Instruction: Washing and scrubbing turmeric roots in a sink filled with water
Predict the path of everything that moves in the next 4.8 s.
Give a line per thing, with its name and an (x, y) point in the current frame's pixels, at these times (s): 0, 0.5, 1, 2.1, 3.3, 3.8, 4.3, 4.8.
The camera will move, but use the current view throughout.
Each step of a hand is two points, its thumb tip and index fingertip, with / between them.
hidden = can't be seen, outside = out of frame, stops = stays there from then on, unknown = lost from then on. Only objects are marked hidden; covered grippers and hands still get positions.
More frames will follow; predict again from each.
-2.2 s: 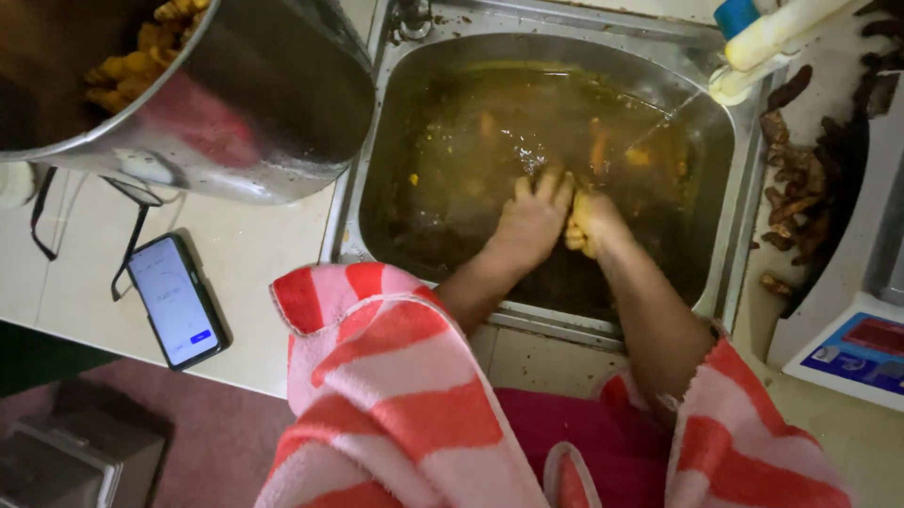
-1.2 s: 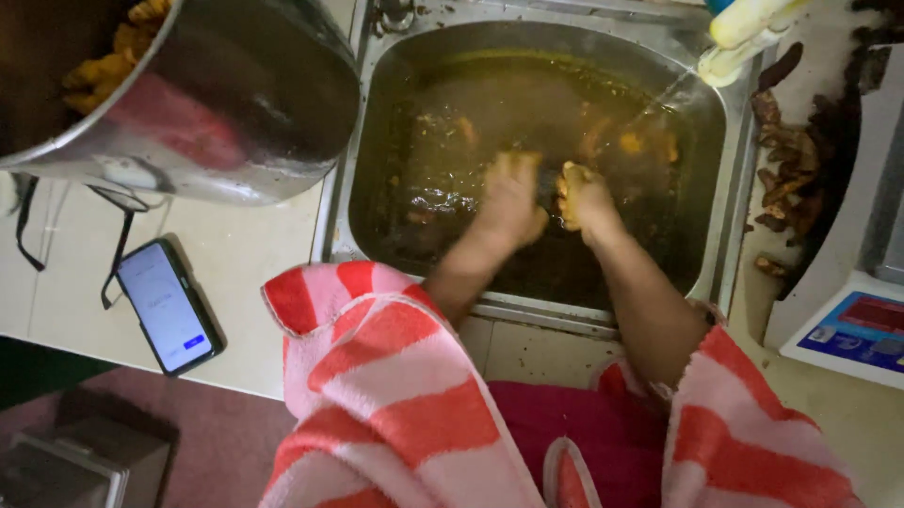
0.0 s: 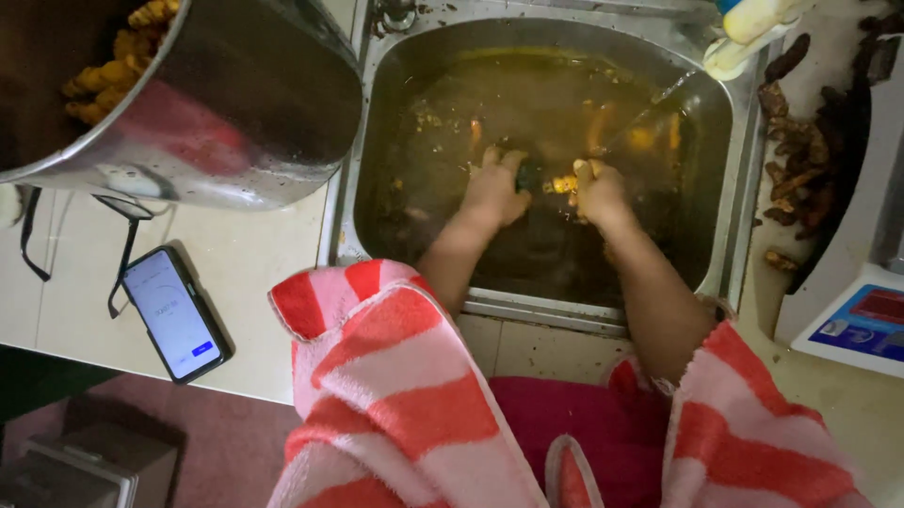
knobby orange turmeric root: (568, 186) (556, 176) (564, 157) (545, 170) (542, 203) (539, 184) (533, 179) (528, 178)
steel wool scrubber: (527, 175) (541, 207) (524, 159) (484, 151) (534, 170) (515, 156) (484, 148) (547, 165)
left hand: (528, 196)/(525, 156) (554, 214)/(543, 210) (542, 174)/(526, 148) (494, 166)/(480, 133) (544, 168)/(529, 160) (529, 148)/(520, 143) (494, 163)/(474, 139) (536, 181)/(535, 156)
right hand: (581, 165)/(572, 177) (548, 169)/(547, 187) (572, 139)/(570, 141) (533, 198)/(538, 171) (521, 211)/(524, 210) (528, 191)/(537, 186) (526, 191)/(538, 182) (523, 190)/(531, 190)

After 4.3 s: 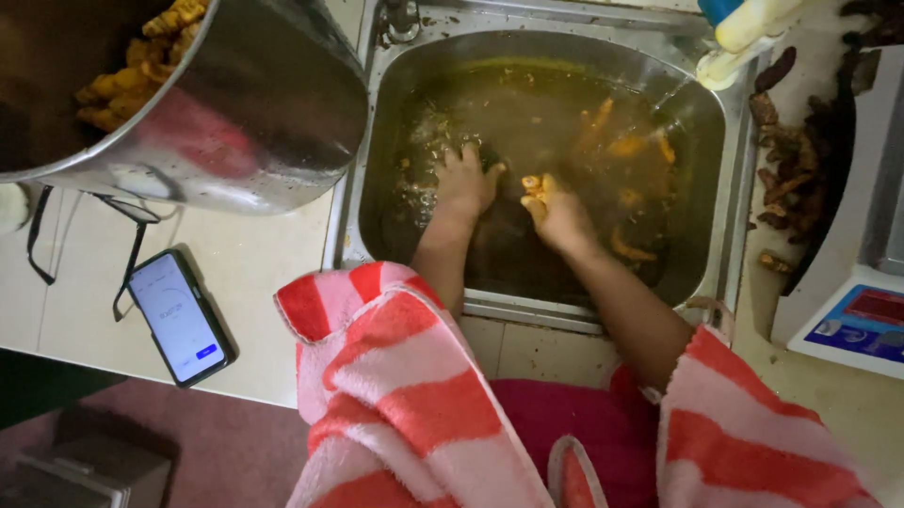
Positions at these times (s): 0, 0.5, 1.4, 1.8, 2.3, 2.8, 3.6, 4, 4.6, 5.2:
knobby orange turmeric root: (534, 188) (529, 187) (519, 186) (540, 177) (541, 181) (536, 220) (533, 209) (538, 207) (539, 190) (557, 186)
steel wool scrubber: (486, 158) (548, 174) (505, 160) (517, 193) (493, 176) (537, 172) (525, 151) (528, 147) (493, 146) (555, 183)
left hand: (495, 173)/(476, 149) (537, 189)/(535, 165) (517, 145)/(511, 144) (536, 173)/(537, 159) (508, 183)/(484, 149) (546, 175)/(530, 158) (533, 150)/(514, 130) (536, 149)/(521, 127) (510, 152)/(489, 143) (557, 206)/(546, 157)
right hand: (527, 200)/(538, 190) (524, 198)/(531, 199) (517, 194)/(521, 178) (537, 195)/(540, 180) (532, 190)/(536, 177) (525, 205)/(526, 181) (523, 209)/(525, 182) (528, 202)/(534, 172) (531, 189)/(540, 171) (561, 157)/(540, 182)

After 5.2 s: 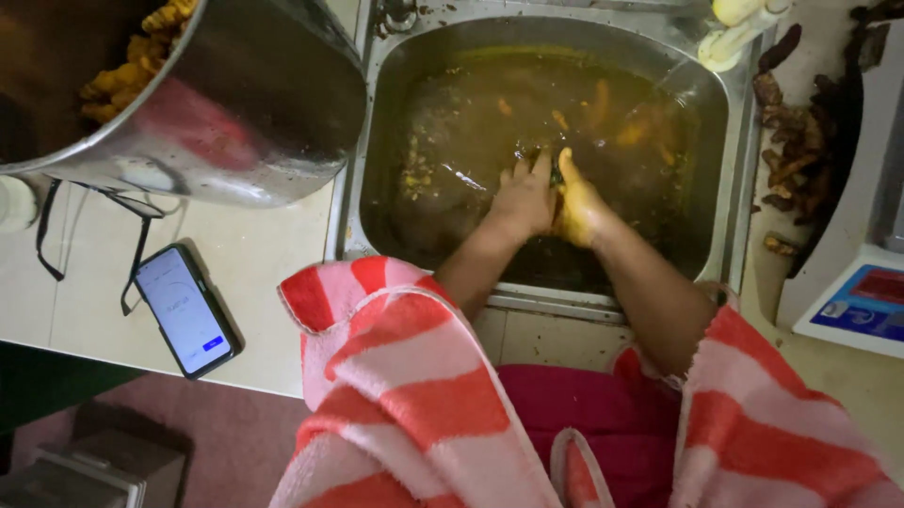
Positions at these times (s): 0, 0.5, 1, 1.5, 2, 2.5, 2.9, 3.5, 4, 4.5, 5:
knobby orange turmeric root: (558, 178) (572, 175) (577, 204) (569, 189) (575, 173) (576, 172) (577, 170) (578, 202) (573, 202) (568, 202) (563, 202)
steel wool scrubber: (555, 175) (502, 161) (577, 171) (562, 150) (550, 156) (593, 185) (515, 147) (584, 153) (579, 147) (574, 141) (569, 134)
left hand: (558, 198)/(546, 149) (517, 171)/(502, 149) (565, 192)/(561, 159) (549, 175)/(545, 149) (548, 162)/(540, 146) (579, 191)/(573, 159) (513, 165)/(503, 141) (573, 171)/(565, 148) (571, 177)/(573, 162) (577, 182)/(574, 163) (571, 149)/(558, 139)
right hand: (561, 149)/(541, 175) (594, 135)/(565, 156) (578, 144)/(557, 155) (580, 142)/(564, 149) (589, 138)/(570, 150) (570, 155)/(571, 172) (582, 140)/(561, 157) (568, 161)/(563, 183) (566, 175)/(565, 193) (567, 159)/(561, 187) (561, 163)/(560, 191)

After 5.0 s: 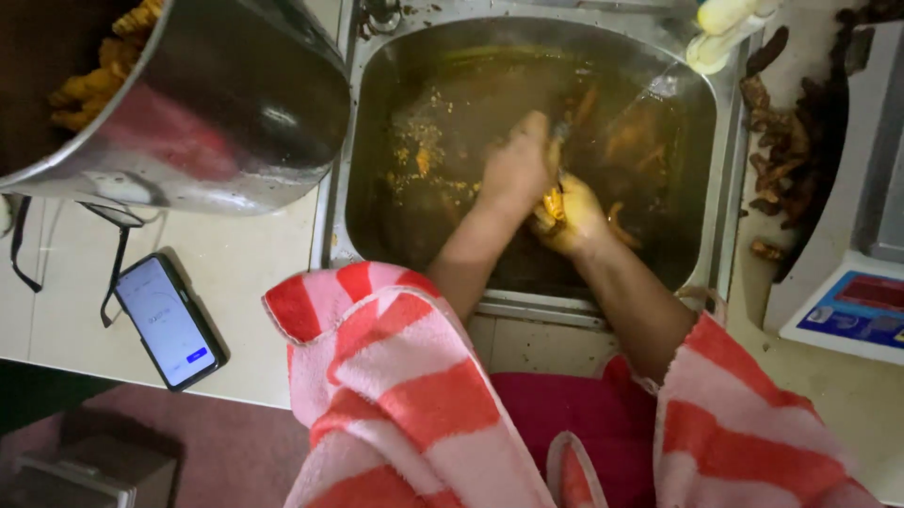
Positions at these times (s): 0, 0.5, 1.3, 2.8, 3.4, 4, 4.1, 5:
knobby orange turmeric root: (554, 203) (556, 188) (585, 197) (562, 209) (569, 183) (568, 163) (572, 161) (582, 158)
steel wool scrubber: (559, 135) (568, 152) (580, 177) (585, 142) (568, 169) (553, 192) (559, 191) (578, 177)
left hand: (562, 151)/(549, 140) (515, 142)/(497, 116) (570, 189)/(563, 176) (576, 139)/(558, 130) (504, 165)/(501, 148) (572, 175)/(560, 161) (568, 177)/(560, 160) (578, 182)/(576, 164)
right hand: (552, 163)/(551, 192) (558, 151)/(535, 164) (582, 162)/(575, 191) (565, 153)/(559, 179) (588, 142)/(559, 151) (584, 139)/(567, 153) (586, 141)/(568, 153) (603, 137)/(579, 148)

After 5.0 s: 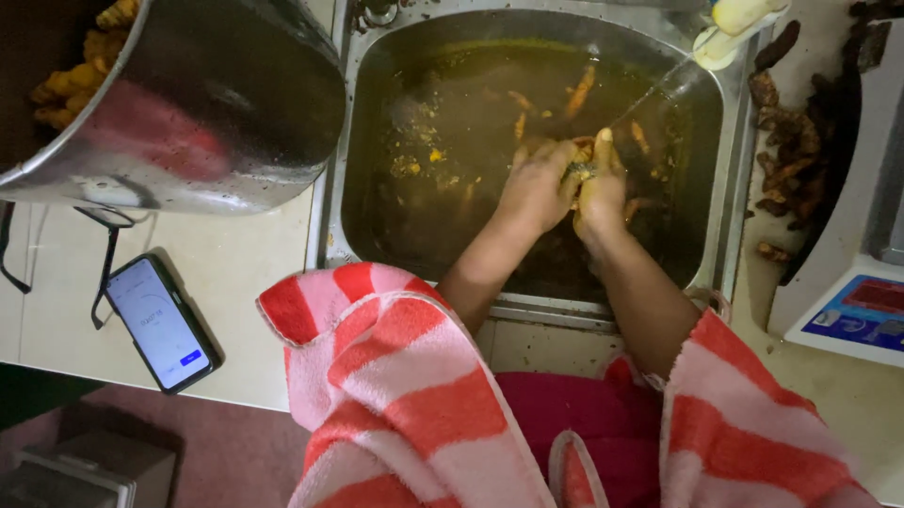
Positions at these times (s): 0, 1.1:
knobby orange turmeric root: (583, 152) (570, 172)
steel wool scrubber: (579, 172) (547, 155)
left hand: (579, 177)/(577, 159) (552, 159)/(556, 151)

